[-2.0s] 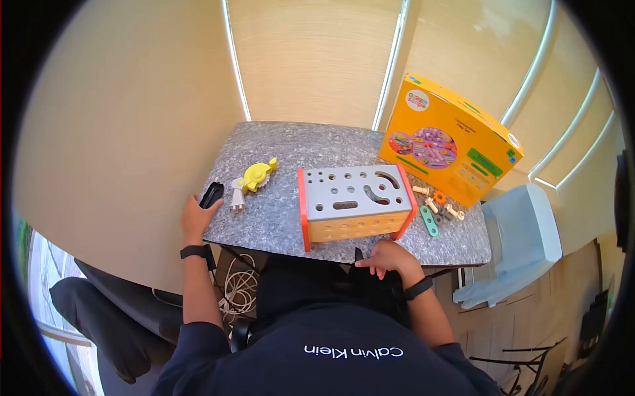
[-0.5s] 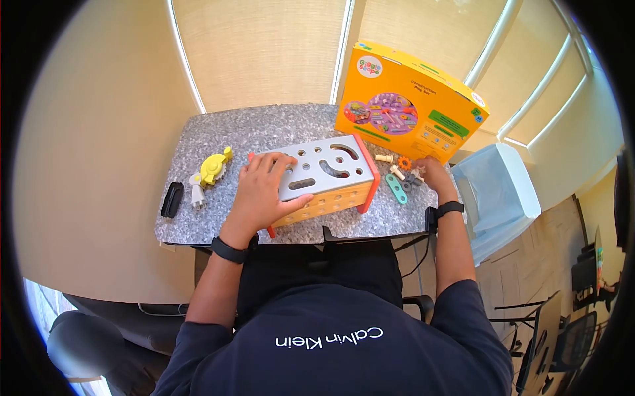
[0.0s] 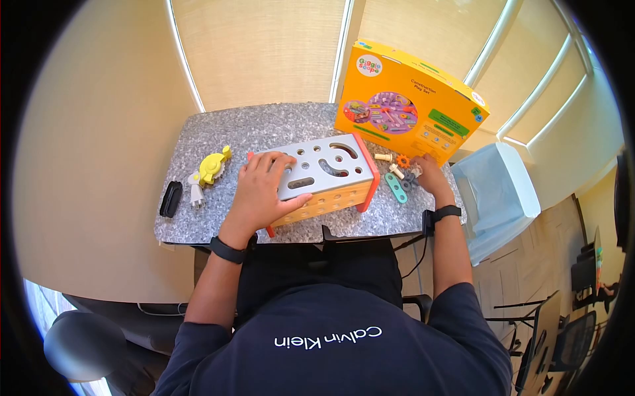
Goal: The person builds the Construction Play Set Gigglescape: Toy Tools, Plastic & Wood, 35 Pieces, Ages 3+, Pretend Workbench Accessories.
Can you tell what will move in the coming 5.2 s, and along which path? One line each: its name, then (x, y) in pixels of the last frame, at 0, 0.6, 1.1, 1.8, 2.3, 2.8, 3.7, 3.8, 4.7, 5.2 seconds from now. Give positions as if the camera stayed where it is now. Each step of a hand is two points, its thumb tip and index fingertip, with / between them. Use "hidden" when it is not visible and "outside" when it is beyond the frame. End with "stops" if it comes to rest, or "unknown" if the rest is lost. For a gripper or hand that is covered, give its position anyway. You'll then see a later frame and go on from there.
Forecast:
wooden toy toolbox with red ends: (316, 180) (316, 180) (316, 179) (314, 180) (314, 180) (314, 180) (300, 147) (296, 153) (311, 172) (307, 174)
grey toy bolt: (412, 178) (418, 173) (425, 168) (339, 202) (336, 200) (312, 180) (258, 136) hidden hidden hidden
grey toy nut: (406, 184) (406, 184) (406, 184) (406, 184) (406, 184) (406, 185) (388, 177) (378, 173) (300, 169) (285, 153)
left hand: (305, 192)/(291, 159) (306, 192)/(291, 159) (304, 192)/(290, 159) (306, 199)/(292, 159) (306, 200)/(291, 161) (344, 216)/(340, 172) (291, 137)/(266, 90) (276, 134)/(259, 97) (277, 140)/(280, 121) (272, 142)/(276, 123)
right hand: (420, 172)/(412, 161) (408, 175)/(411, 172) (419, 169)/(422, 159) (353, 217)/(345, 207) (345, 205)/(351, 195) (407, 192)/(407, 185) (383, 174)/(385, 175) (376, 173)/(378, 175) (305, 171)/(301, 159) (287, 151)/(286, 142)

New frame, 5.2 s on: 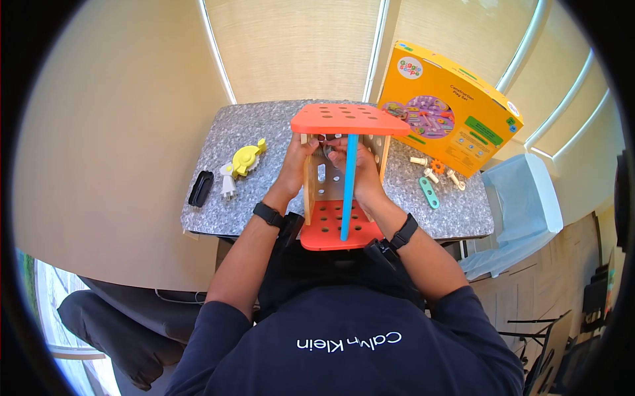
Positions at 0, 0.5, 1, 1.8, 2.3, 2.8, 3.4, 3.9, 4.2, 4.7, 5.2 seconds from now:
grey toy nut: (326, 150) (324, 155) (324, 154) (322, 156) (321, 155) (321, 155) (320, 155) stops
left hand: (314, 138)/(318, 120) (304, 132)/(322, 127) (304, 133)/(316, 125) (305, 138)/(323, 128) (303, 136)/(320, 125) (301, 136)/(324, 130) (299, 136)/(324, 130) (303, 139)/(322, 129) stops
right hand: (329, 149)/(328, 139) (323, 139)/(320, 154) (330, 141)/(328, 159) (323, 142)/(323, 146) (325, 144)/(321, 148) (325, 144)/(320, 148) (324, 145)/(320, 145) stops

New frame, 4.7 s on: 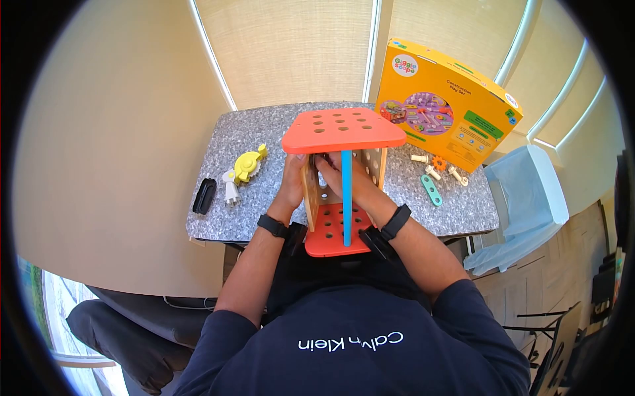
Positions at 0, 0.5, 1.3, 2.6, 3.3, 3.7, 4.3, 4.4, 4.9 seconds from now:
wooden toy toolbox with red ends: (342, 177) (343, 177) (343, 178) (342, 174) (340, 176) (343, 171) (325, 141) (327, 142) (330, 147)
grey toy bolt: hidden hidden hidden hidden hidden hidden (306, 151) (310, 152) (325, 165)
left hand: (301, 145)/(320, 136) (302, 146)/(322, 136) (303, 146)/(321, 136) (299, 145)/(321, 141) (294, 153)/(317, 155) (301, 150)/(309, 136) (341, 163)/(317, 104) (344, 164)/(321, 106) (350, 176)/(333, 122)
right hand: (318, 156)/(315, 148) (320, 153)/(317, 144) (319, 156)/(317, 145) (315, 162)/(312, 153) (313, 148)/(307, 164) (330, 151)/(324, 177) (410, 142)/(409, 139) (393, 145)/(403, 135) (366, 168)/(377, 147)

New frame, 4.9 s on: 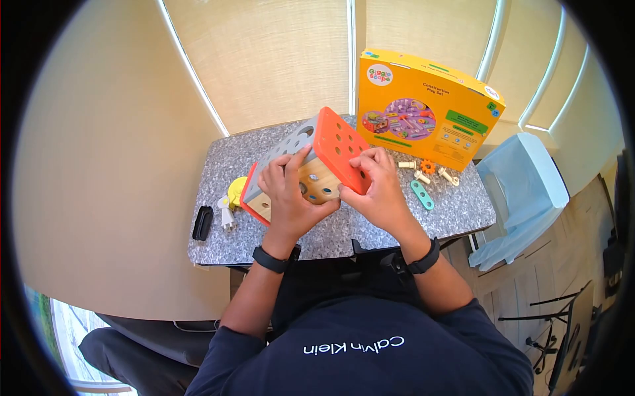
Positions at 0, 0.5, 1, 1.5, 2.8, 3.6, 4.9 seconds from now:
wooden toy toolbox with red ends: (306, 170) (316, 176) (328, 176) (331, 176) stops
grey toy bolt: (303, 188) (336, 194) (357, 186) stops
orange toy gear: (428, 166) (428, 166) (428, 166) (428, 166) hidden (415, 139) (348, 186)
cream toy bolt: (407, 164) (407, 164) (407, 164) (407, 164) hidden (428, 140) (355, 199)
left hand: (333, 194)/(307, 145) (312, 210)/(287, 160) (315, 200)/(297, 163) (319, 196)/(301, 162) (320, 196)/(302, 163) (318, 192)/(302, 167) (336, 188)/(348, 181)
right hand: (346, 185)/(355, 162) (371, 175)/(372, 164) (383, 176)/(377, 164) (380, 176)/(373, 160) (421, 151)/(428, 143) (409, 143)/(423, 139) (344, 202)/(352, 186)

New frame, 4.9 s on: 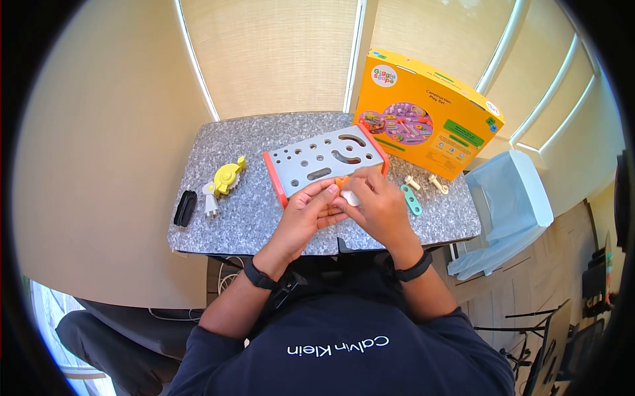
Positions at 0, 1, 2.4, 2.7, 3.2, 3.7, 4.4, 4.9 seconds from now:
grey toy bolt: (352, 184) (352, 184) hidden hidden hidden hidden hidden (370, 168)
orange toy gear: (342, 183) (341, 212) (326, 201) (326, 200) (323, 199) (323, 199) (324, 199) (351, 191)
cream toy bolt: (349, 197) (338, 202) (329, 204) (328, 204) (328, 202) (328, 202) (328, 202) (357, 192)
left hand: (331, 184)/(343, 179) (315, 171)/(310, 152) (301, 159)/(288, 141) (300, 158)/(288, 142) (300, 160)/(288, 141) (302, 159)/(288, 141) (302, 160)/(288, 142) (318, 173)/(294, 151)
right hand: (338, 200)/(348, 184) (346, 216)/(337, 202) (332, 201)/(326, 178) (330, 202)/(331, 184) (332, 203)/(334, 189) (330, 204)/(334, 187) (332, 202)/(336, 186) (368, 190)/(375, 175)

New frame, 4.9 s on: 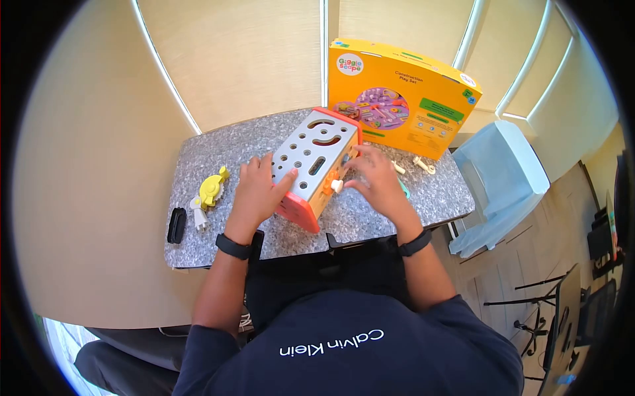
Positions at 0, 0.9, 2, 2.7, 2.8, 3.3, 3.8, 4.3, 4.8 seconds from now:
wooden toy toolbox with red ends: (313, 166) (302, 171) (310, 170) (308, 169) (305, 167) (281, 158) (274, 158) (285, 156) (286, 157)
grey toy bolt: (345, 159) hidden (349, 158) (345, 159) (338, 151) (280, 139) (260, 134) (263, 128) (270, 125)
orange toy gear: (330, 185) (318, 191) (332, 184) (326, 183) (316, 176) (250, 164) (238, 158) (245, 154) (249, 150)
cream toy bolt: (336, 185) (325, 189) (339, 184) (332, 183) (321, 176) (245, 164) (233, 156) (240, 151) (245, 147)
cream toy bolt: (398, 167) (294, 177) (256, 200) (256, 191) (251, 190) (254, 183) (257, 175) (265, 179) (267, 179)
left hand: (294, 172)/(269, 154) (273, 197)/(266, 169) (255, 207)/(251, 199) (294, 222)/(249, 186) (299, 228)/(244, 184) (240, 195)/(260, 178) (227, 188)/(260, 177) (229, 186)/(262, 178) (231, 182)/(262, 176)
right hand: (348, 181)/(353, 166) (307, 169)/(303, 154) (344, 131)/(356, 120) (360, 154)/(358, 140) (363, 151)/(360, 137) (331, 151)/(334, 115) (314, 172)/(320, 119) (429, 163)/(434, 152) (426, 167)/(432, 161)

